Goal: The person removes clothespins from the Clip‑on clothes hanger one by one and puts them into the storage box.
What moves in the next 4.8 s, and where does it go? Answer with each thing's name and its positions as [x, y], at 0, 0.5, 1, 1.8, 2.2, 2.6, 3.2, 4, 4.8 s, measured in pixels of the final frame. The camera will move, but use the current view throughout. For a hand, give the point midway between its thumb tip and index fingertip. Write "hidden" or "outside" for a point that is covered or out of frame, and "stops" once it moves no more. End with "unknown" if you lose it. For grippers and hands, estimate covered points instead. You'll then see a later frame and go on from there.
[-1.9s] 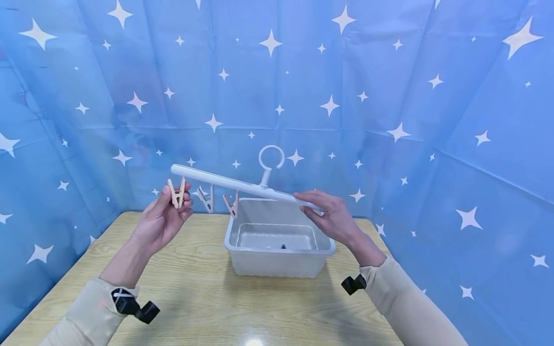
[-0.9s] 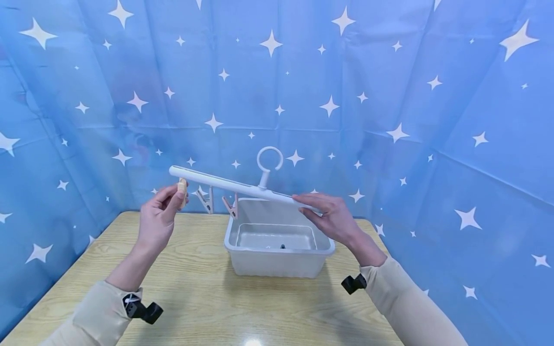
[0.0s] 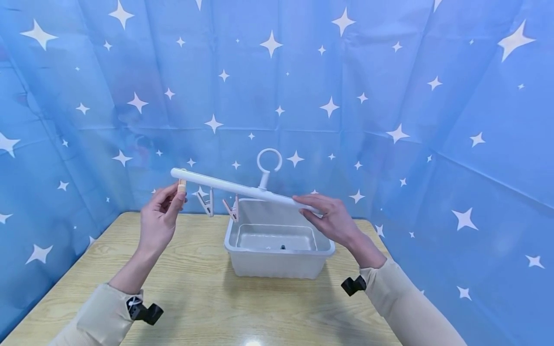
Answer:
white plastic clip hanger: [261, 193] [261, 192] [265, 185] stops
pale orange clothespin: [181, 190] [179, 189] [181, 184] [208, 203] [224, 209] [232, 214] [240, 218] hidden [255, 245]
whitish-grey clothespin: [208, 203] [208, 202] [208, 191] stops
pink clothespin: [232, 210] [232, 209] [235, 201] stops
left hand: [189, 188] [188, 188] [188, 190] [215, 206] [231, 214] [239, 220] [246, 224] [251, 229] [241, 217]

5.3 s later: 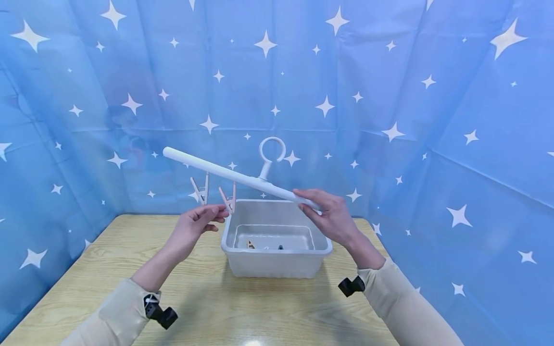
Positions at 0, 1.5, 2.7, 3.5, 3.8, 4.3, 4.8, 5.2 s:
left hand: [229, 208] [213, 189] [206, 184] [208, 185] [210, 187] [210, 191] stops

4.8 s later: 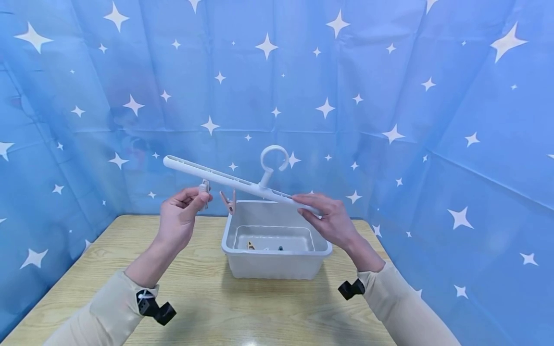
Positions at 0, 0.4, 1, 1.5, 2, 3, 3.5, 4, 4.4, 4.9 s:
whitish-grey clothespin: [203, 192] [202, 190] [202, 189] [202, 185] [208, 188] [221, 205] [230, 213] [234, 217] [237, 220] [240, 221]
left hand: [215, 194] [213, 192] [211, 189] [213, 189] [219, 194] [233, 208] [240, 214] [244, 221] [245, 225] [247, 226]

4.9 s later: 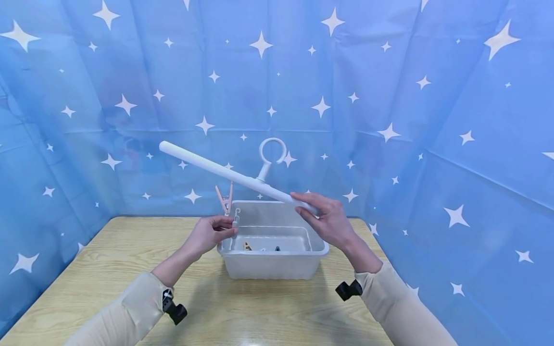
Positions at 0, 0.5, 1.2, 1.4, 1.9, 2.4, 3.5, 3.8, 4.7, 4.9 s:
whitish-grey clothespin: [235, 222] [237, 225] [264, 250] stops
left hand: [243, 227] [243, 230] [242, 226] [242, 224] [238, 219] [234, 209] [229, 193] stops

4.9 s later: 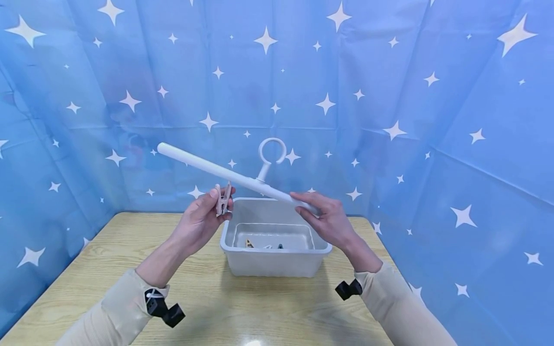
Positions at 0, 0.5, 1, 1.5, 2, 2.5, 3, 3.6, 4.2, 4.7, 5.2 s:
pink clothespin: [223, 200] [225, 203] [227, 198] [225, 196] [226, 197] [228, 196] [226, 192] [228, 197] [233, 204] [235, 212] [242, 220]
left hand: [231, 192] [229, 203] [237, 196] [235, 196] [235, 197] [236, 196] [236, 198] [239, 204] [242, 210] [245, 216] [251, 227]

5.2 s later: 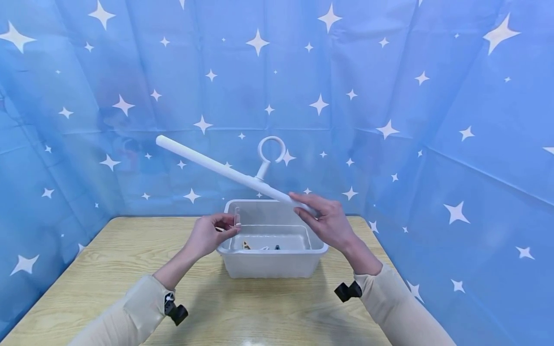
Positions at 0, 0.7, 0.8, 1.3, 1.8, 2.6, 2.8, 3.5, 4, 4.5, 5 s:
white plastic clip hanger: [258, 184] [255, 184] [255, 184] [256, 184] [254, 187] [254, 188] [253, 187] [253, 189] [253, 191] [250, 195] [247, 204]
pink clothespin: [237, 221] [236, 230] [235, 230] [258, 249] stops
left hand: [247, 228] [246, 234] [246, 234] [245, 233] [235, 220] [230, 213] [228, 212] [222, 206] [217, 195] [214, 190] [215, 196]
right hand: [300, 205] [298, 205] [298, 205] [298, 205] [297, 206] [296, 206] [296, 206] [296, 208] [295, 208] [294, 211] [293, 218]

